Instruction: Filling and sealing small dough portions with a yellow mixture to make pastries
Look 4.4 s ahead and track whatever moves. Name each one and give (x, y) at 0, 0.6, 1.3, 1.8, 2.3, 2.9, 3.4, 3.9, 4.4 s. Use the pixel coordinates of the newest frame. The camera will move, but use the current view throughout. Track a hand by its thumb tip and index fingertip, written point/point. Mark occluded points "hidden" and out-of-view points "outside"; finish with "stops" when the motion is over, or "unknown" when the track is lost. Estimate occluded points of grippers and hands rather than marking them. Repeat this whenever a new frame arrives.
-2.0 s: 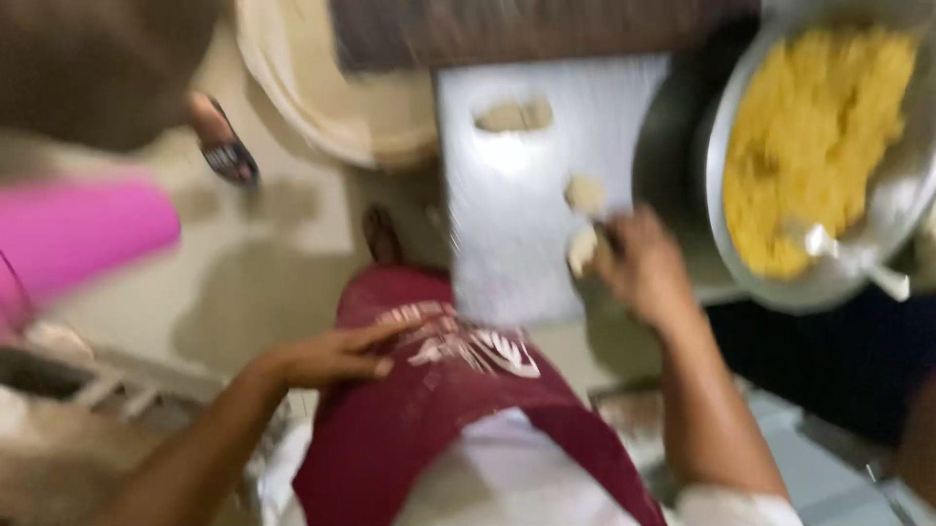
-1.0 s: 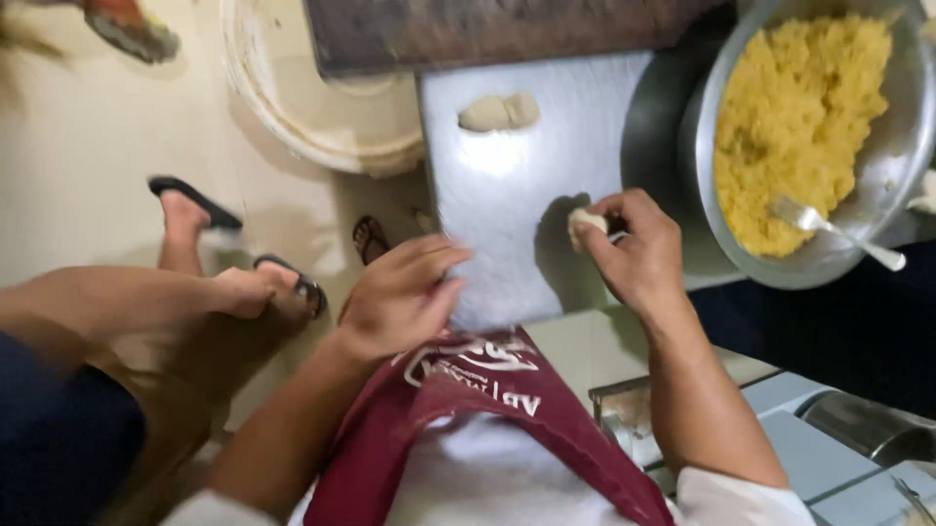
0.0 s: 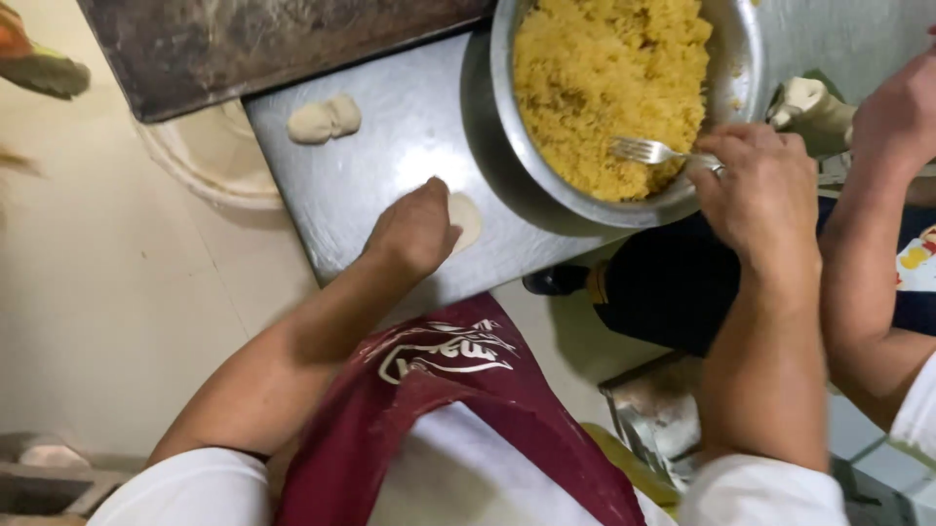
metal fork: (679, 156) (597, 180) (666, 167) (666, 165) (696, 169) stops
small dough piece: (461, 221) (404, 254) (554, 144) (617, 110) (517, 169) (438, 212) (435, 219) (429, 227) (423, 235)
left hand: (455, 230)/(442, 202) (403, 247)/(406, 239) (526, 120)/(522, 125) (588, 82)/(594, 89) (512, 165)/(511, 129) (452, 214)/(447, 188) (439, 223)/(438, 199) (403, 237)/(399, 193) (206, 222)/(202, 198)
right hand: (687, 159)/(688, 142) (640, 200)/(638, 201) (695, 188)/(696, 172) (716, 204)/(707, 192) (557, 147)/(552, 139) (468, 207)/(461, 200) (456, 221)/(446, 171) (407, 182)/(393, 145) (446, 243)/(457, 231)

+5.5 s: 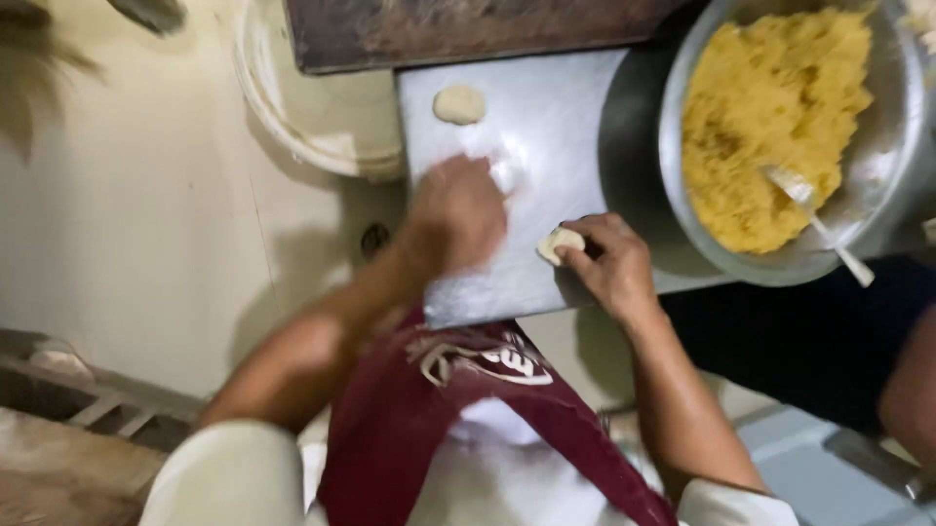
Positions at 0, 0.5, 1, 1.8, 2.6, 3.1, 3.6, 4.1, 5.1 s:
metal fork: (819, 225) (819, 225) (819, 225) (740, 142) (738, 238) (749, 207) (795, 219) stops
small dough piece: (560, 245) (561, 271) (562, 297) (546, 244) (616, 198) (780, 181) (719, 217) (560, 228) (533, 230)
left hand: (506, 216)/(517, 184) (581, 339)/(572, 293) (560, 297)/(573, 255) (539, 227)/(533, 214) (624, 212)/(605, 182) (756, 188)/(752, 167) (705, 213)/(705, 174) (553, 249)/(565, 195) (518, 224)/(525, 171)
right hand: (558, 251)/(568, 224) (574, 224)/(562, 200) (574, 246)/(580, 251) (770, 199)/(766, 175) (771, 263)/(758, 236) (816, 254)/(815, 235) (762, 194)/(746, 193) (580, 235)/(585, 218) (554, 230)/(548, 180)

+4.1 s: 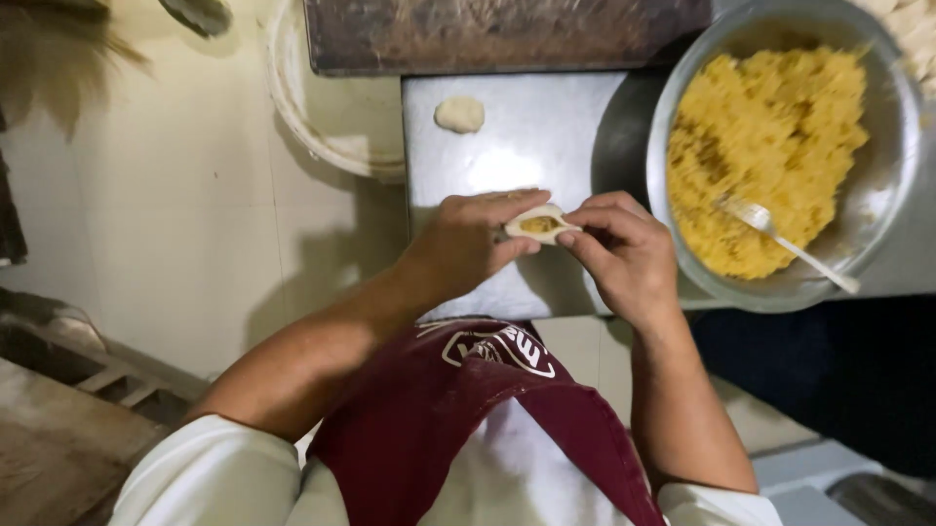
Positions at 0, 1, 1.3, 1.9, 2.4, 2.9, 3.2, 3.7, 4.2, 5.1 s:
metal fork: (791, 245) (791, 245) (791, 245) (791, 245) (791, 245) (791, 245) (791, 245) (791, 245) (760, 223) (760, 254)
small dough piece: (540, 224) (519, 228) (512, 244) (500, 220) outside hidden hidden hidden hidden outside
small dough piece: (459, 114) (459, 114) (459, 114) (459, 114) (459, 114) (485, 186) (515, 222) (518, 226) (517, 251) (694, 180)
left hand: (534, 246)/(549, 193) (507, 223)/(517, 170) (505, 242)/(520, 191) (374, 211)/(390, 176) (299, 176)/(305, 158) (395, 223)/(402, 206) (519, 276)/(528, 249) (485, 245)/(475, 228) (494, 257)/(489, 251) (674, 169)/(664, 156)
right hand: (561, 234)/(567, 217) (540, 230)/(537, 180) (524, 244)/(512, 205) (540, 173)/(541, 146) outside (487, 193)/(487, 170) (555, 214)/(555, 178) (630, 242)/(615, 220) (809, 265)/(787, 253) (793, 292)/(789, 269)

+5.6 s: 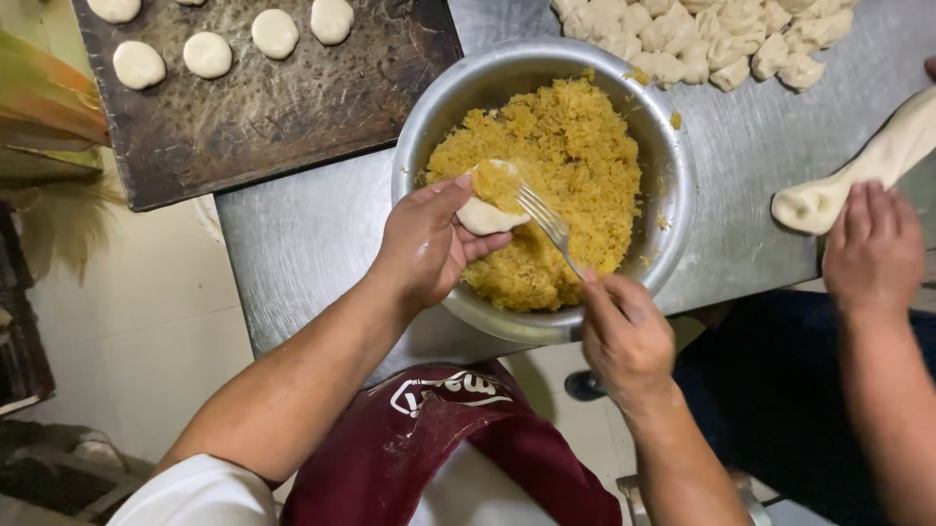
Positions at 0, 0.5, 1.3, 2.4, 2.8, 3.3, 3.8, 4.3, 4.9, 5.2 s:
metal fork: (565, 251) (587, 266) stops
small dough piece: (494, 197) (420, 242) (364, 312) (344, 330) outside outside stops
small dough piece: hidden hidden hidden hidden hidden hidden hidden hidden (725, 92) (743, 156)
left hand: (463, 177)/(480, 185) (416, 236)/(428, 210) (367, 313)/(366, 312) (170, 280)/(174, 261) (125, 267)/(128, 248) (150, 220)/(152, 207) (405, 8)/outside (593, 33)/(606, 27) outside (601, 66)/(647, 42)
right hand: (586, 294)/(579, 278) (446, 234)/(442, 219) (371, 322)/(360, 301) (334, 330)/(345, 297) (346, 0)/outside (393, 153)/(399, 121) (763, 37)/(769, 3) (655, 101)/(652, 75) (695, 90)/(715, 91) (777, 134)/(769, 134)

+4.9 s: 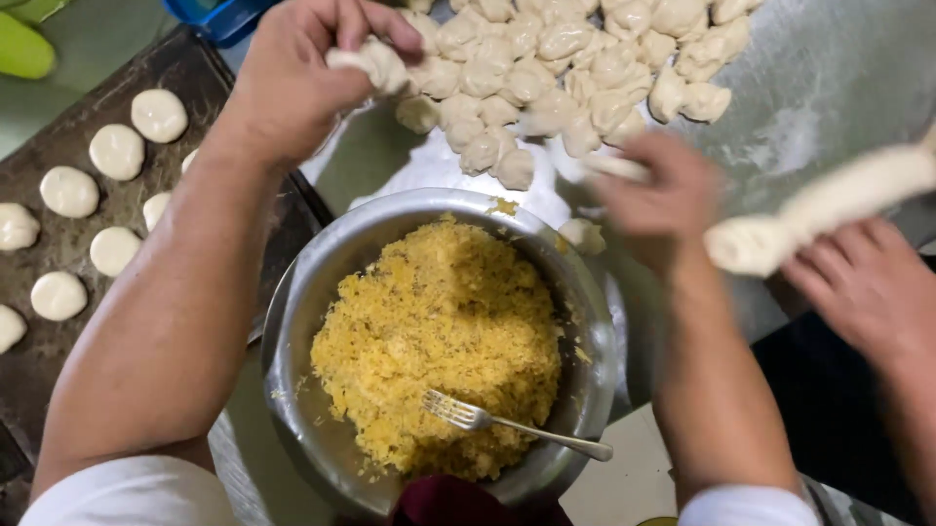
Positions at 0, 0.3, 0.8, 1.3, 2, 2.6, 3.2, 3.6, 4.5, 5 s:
small dough piece: (617, 168) (659, 235) hidden hidden hidden (291, 479) (346, 485) (377, 489) outside outside
small dough piece: hidden hidden hidden hidden hidden hidden hidden hidden (174, 504) (153, 479)
small dough piece: (369, 66) (402, 70) (460, 77) (520, 85) (259, 434) (216, 447) (173, 416) stops
left hand: (385, 101)/(367, 65) (467, 184)/(512, 138) (577, 157)/(611, 122) (507, 112)/(504, 81) (242, 427)/(223, 366) (220, 457)/(204, 403) (318, 454)/(322, 438) outside/(340, 500) outside/(187, 509) (148, 524)/(126, 504)
right hand: (583, 174)/(607, 168) (689, 203)/(681, 206) (635, 272)/(631, 253) (506, 155)/(498, 147) (125, 264)/(103, 257) (287, 490)/(268, 441) outside/(377, 485) (374, 485)/(361, 465) outside/(448, 525) outside

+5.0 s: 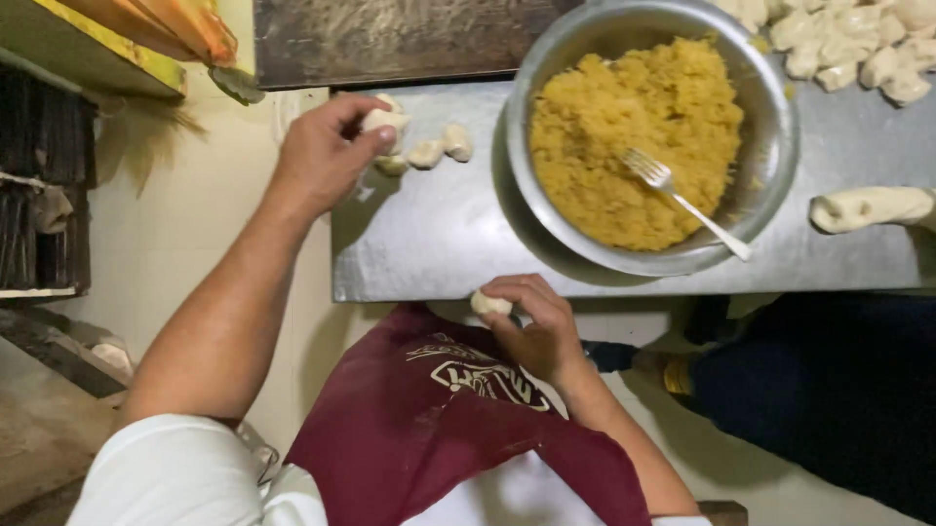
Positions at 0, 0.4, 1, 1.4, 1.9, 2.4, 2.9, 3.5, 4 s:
metal fork: (686, 205) (686, 205) (686, 205) (686, 205) (727, 189) (676, 175) (611, 157) (582, 203) (648, 198)
small dough piece: (490, 304) (437, 213) (438, 218) (456, 228) (454, 237) (462, 241) (469, 245) (449, 237) (468, 164)
small dough piece: (383, 124) (393, 197) (388, 199) (388, 199) (388, 199) (388, 199) (388, 199) hidden hidden
left hand: (392, 135)/(387, 109) (393, 213)/(399, 184) (434, 309)/(460, 248) (445, 245)/(466, 203) (457, 264)/(461, 201) (461, 303)/(491, 230) (469, 234)/(491, 219) (446, 236)/(448, 225) (465, 155)/(471, 152)
right hand: (478, 310)/(483, 288) (491, 224)/(487, 209) (506, 187)/(486, 158) (708, 192)/(726, 192) (732, 191)/(732, 174) unknown

